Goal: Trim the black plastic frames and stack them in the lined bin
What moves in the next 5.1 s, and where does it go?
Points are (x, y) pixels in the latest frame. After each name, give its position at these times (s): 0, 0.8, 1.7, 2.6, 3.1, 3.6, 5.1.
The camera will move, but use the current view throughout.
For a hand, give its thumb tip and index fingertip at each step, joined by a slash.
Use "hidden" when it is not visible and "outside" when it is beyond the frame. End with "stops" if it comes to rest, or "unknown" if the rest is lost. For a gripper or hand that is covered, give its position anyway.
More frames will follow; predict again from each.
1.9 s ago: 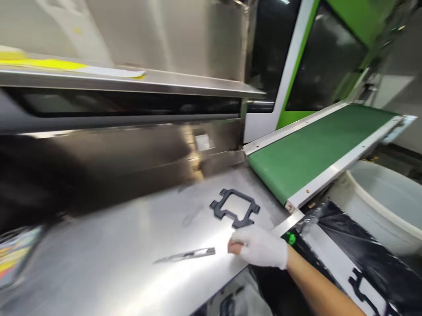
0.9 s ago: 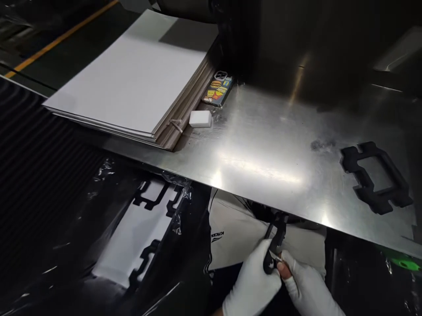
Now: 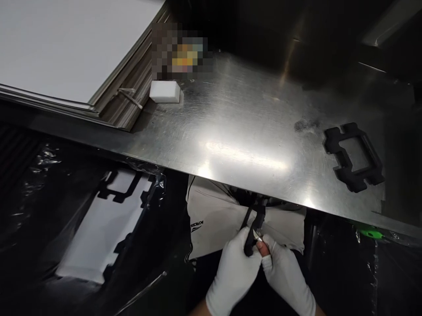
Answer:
black plastic frame: (255, 228) (238, 229) (220, 240) (221, 246) (219, 243) (143, 236) (238, 156)
metal utility knife: (259, 240) (264, 224) (243, 252) (247, 260) (251, 254) (280, 242) (256, 162)
left hand: (257, 247)/(259, 245) (222, 227)/(223, 225) (239, 257)/(237, 250) (243, 257)/(234, 262) (241, 251)/(233, 255) (67, 246)/(135, 290) (248, 145)/(241, 174)
right hand: (258, 242)/(253, 247) (259, 223)/(265, 237) (243, 253)/(249, 266) (247, 262)/(252, 274) (251, 255)/(256, 269) (279, 244)/(284, 260) (262, 169)/(262, 162)

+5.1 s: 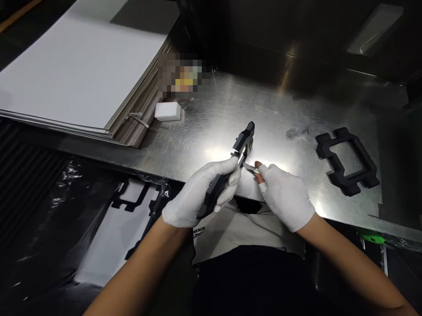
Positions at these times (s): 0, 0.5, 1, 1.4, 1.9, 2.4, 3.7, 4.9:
black plastic frame: (228, 169) (201, 181) (195, 199) (128, 237) (141, 242) (163, 238) (181, 238) (186, 242)
metal utility knife: (253, 169) (273, 166) (277, 171) stops
white sponge block: (167, 111) (167, 111) (167, 111) (167, 111) (178, 136) (159, 231) (183, 225) (194, 226)
left hand: (236, 157)/(231, 185) (188, 170)/(177, 204) (164, 192)/(174, 221) (88, 271)/(149, 221) (147, 269)/(157, 234) (167, 264)/(174, 249) (185, 261)/(190, 256) (193, 260)/(198, 257)
right hand: (256, 177)/(257, 170) (257, 169)/(258, 148) (241, 188)/(219, 184) (196, 197)/(199, 192) (172, 146)/(171, 135) (151, 243)/(140, 224) (178, 239)/(167, 215) (194, 239)/(187, 220)

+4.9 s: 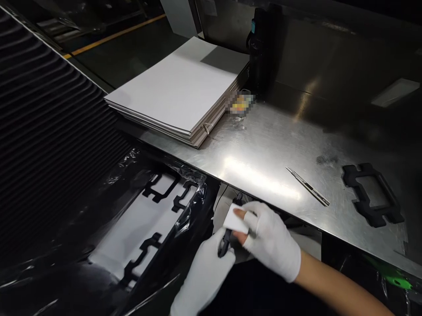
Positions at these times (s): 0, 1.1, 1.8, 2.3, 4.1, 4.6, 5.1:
black plastic frame: (228, 233) (227, 213) hidden hidden hidden (44, 272) (44, 272)
white sponge block: (236, 219) (234, 239) (234, 251) (237, 232) (278, 185) hidden hidden
left hand: (233, 250)/(237, 249) (240, 247)/(241, 229) unknown
right hand: (238, 230)/(236, 212) (234, 254)/(225, 233) (236, 262)/(227, 241) (237, 247)/(228, 229) (268, 191)/(279, 179) (215, 128)/(204, 114) (202, 118)/(201, 123)

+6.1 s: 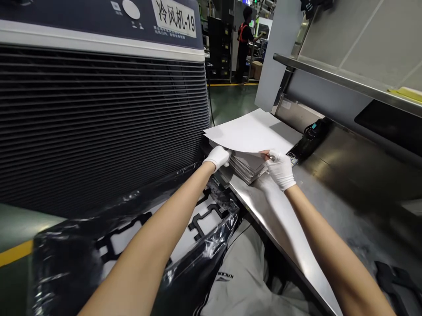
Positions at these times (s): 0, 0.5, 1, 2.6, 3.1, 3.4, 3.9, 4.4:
black plastic frame: (400, 285) hidden hidden (411, 302) (335, 257) (306, 275) (261, 302) (278, 301)
metal utility knife: (340, 264) (340, 264) (340, 264) (340, 264) (340, 264) (332, 248) (338, 301) outside
white cardboard sheet: (254, 133) (208, 188) (135, 267) (182, 227) stops
right hand: (263, 154)/(258, 153) (202, 236)/(194, 226) (197, 223)/(203, 215) outside/(411, 315) (335, 296)/(338, 283) (332, 255)/(330, 250) (342, 292)/(334, 306) outside

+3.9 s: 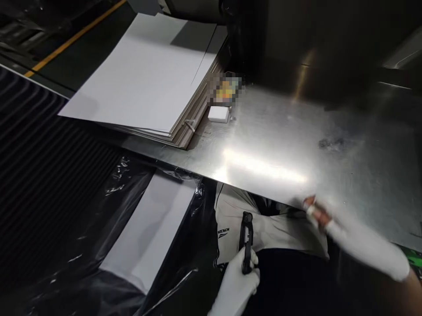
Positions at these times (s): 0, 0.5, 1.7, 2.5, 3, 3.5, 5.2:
black plastic frame: (247, 242) (264, 230) (264, 229) (258, 235) (261, 234) (276, 229) (242, 189)
metal utility knife: (310, 209) (257, 260) hidden (270, 268) (269, 262) hidden (308, 247)
left hand: (264, 273)/(258, 263) (269, 265)/(266, 266) (270, 267)/(268, 260) (265, 266)/(261, 265) (267, 261)/(261, 267) (273, 272)/(271, 263) (227, 180)/(224, 214)
right hand: (308, 208)/(305, 218) (262, 257)/(265, 269) unknown

